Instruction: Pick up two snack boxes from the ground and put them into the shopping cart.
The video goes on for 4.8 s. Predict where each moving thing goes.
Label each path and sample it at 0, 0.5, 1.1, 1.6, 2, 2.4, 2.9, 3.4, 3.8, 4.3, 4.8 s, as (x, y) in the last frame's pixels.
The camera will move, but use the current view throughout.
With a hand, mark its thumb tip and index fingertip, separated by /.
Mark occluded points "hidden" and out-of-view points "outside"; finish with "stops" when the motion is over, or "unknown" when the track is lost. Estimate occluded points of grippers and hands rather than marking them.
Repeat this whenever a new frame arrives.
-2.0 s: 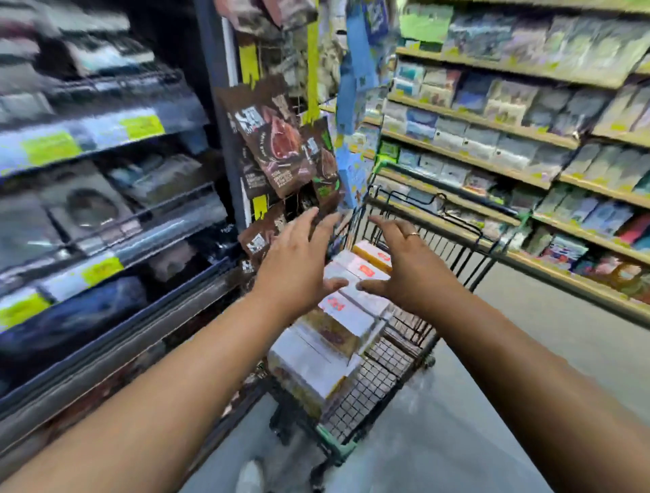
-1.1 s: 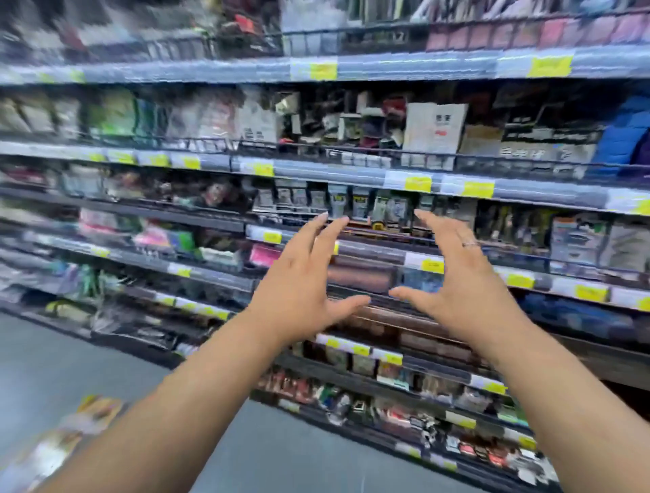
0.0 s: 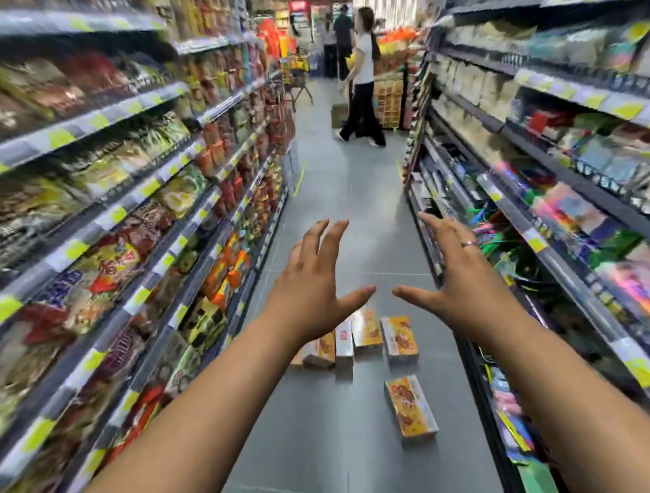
yellow and white snack box: (410, 407) (410, 407) (410, 407) (410, 407) (410, 407) (409, 409) (428, 386) (482, 322) (551, 319) outside hidden
left hand: (372, 282)/(344, 215) (361, 229)/(351, 191) (424, 250)/(421, 228) (412, 329)/(414, 317) (407, 383)/(412, 371) (401, 393)/(417, 381) (421, 370)/(438, 356) (472, 305)/(503, 285) (533, 291)/(597, 252) outside unknown
right hand: (394, 291)/(418, 213) (375, 237)/(395, 195) (428, 266)/(451, 247) (411, 349)/(438, 348) (405, 398)/(432, 400) (406, 411)/(434, 421) (425, 390)/(457, 400) (474, 324)/(532, 345) (532, 322)/(647, 354) unknown

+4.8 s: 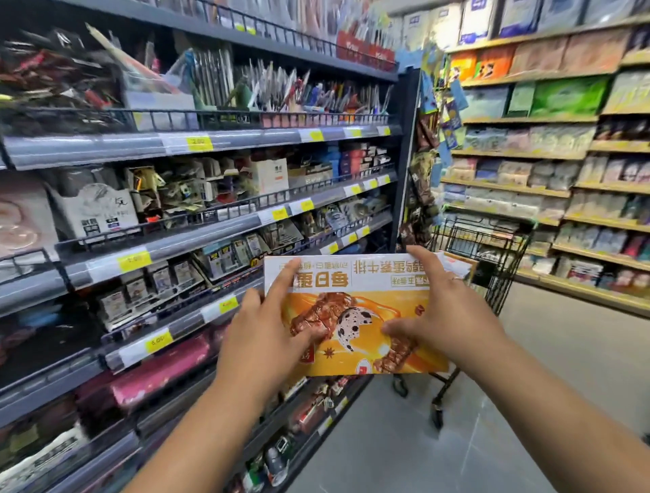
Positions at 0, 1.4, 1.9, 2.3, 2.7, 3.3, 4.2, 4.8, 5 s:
yellow and white snack box: (355, 315) (444, 211) (437, 241) (435, 265) (434, 278) (438, 278) (472, 206) hidden hidden
left hand: (328, 322)/(293, 251) (428, 216)/(421, 192) (425, 238)/(419, 224) (422, 259)/(417, 248) (420, 269)/(417, 262) (429, 266)/(426, 259) (447, 171)/(438, 146) (381, 175)/(361, 134) (342, 205)/(311, 154)
right hand: (378, 328)/(408, 242) (460, 215)/(472, 194) (450, 241)/(459, 228) (446, 263)/(452, 253) (447, 279)/(451, 272) (446, 268)/(452, 262) (452, 176)/(454, 147) (387, 173)/(379, 124) (360, 196)/(333, 134)

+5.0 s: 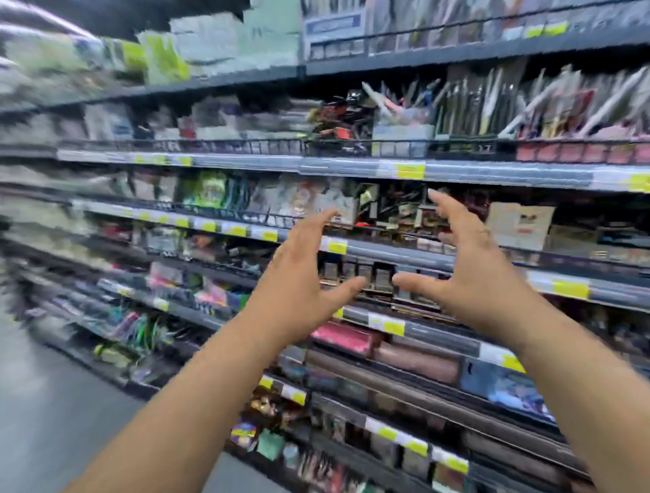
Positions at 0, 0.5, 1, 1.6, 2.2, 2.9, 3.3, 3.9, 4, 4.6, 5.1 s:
left hand: (364, 277)/(338, 201) (125, 277)/(87, 227) outside outside outside outside outside outside outside outside outside
right hand: (390, 279)/(425, 185) (134, 281)/(156, 214) outside outside outside outside unknown

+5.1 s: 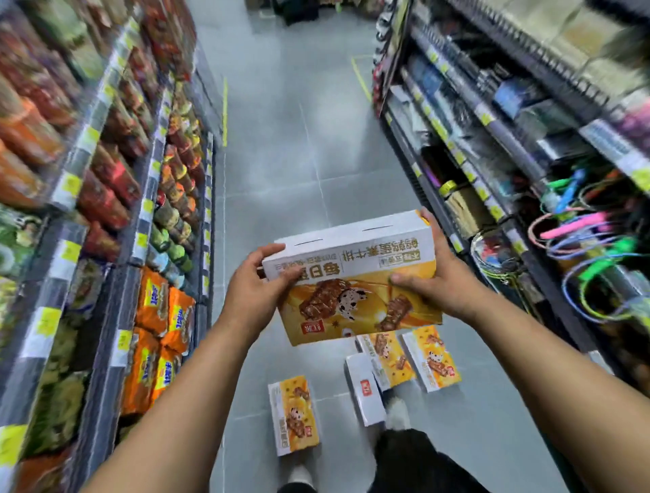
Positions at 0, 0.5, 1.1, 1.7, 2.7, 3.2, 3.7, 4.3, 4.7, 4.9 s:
yellow and white snack box: (353, 278) outside hidden hidden hidden hidden hidden hidden hidden hidden
left hand: (300, 270)/(288, 248) (568, 394)/(573, 352) unknown
right hand: (394, 284)/(423, 214) outside unknown

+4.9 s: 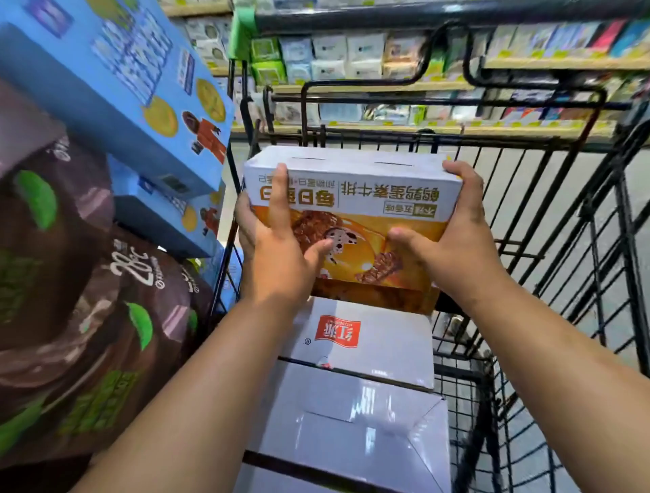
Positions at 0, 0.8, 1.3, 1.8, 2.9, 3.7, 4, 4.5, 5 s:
yellow and white snack box: (350, 224) (361, 213) stops
left hand: (326, 236)/(278, 162) (396, 264)/(306, 154) unknown
right hand: (390, 232)/(441, 166) (512, 296)/(608, 56) unknown

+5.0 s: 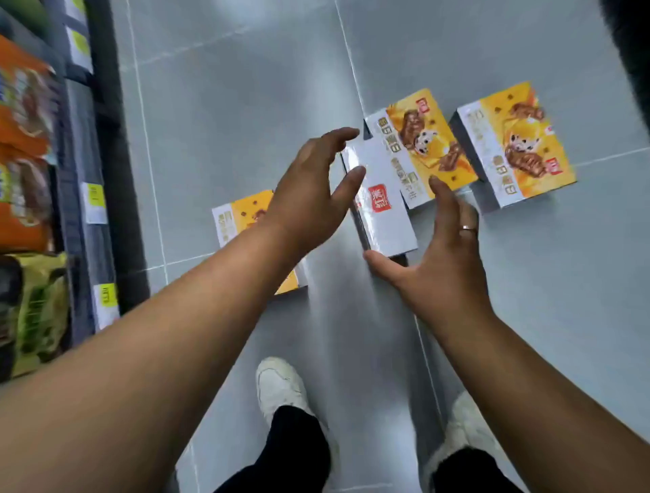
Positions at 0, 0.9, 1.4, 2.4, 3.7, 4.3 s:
yellow and white snack box: (378, 198) (395, 209) hidden hidden hidden hidden
left hand: (357, 171)/(351, 133) (366, 152)/(352, 145) unknown
right hand: (367, 249)/(435, 173) (422, 252)/(453, 213) unknown

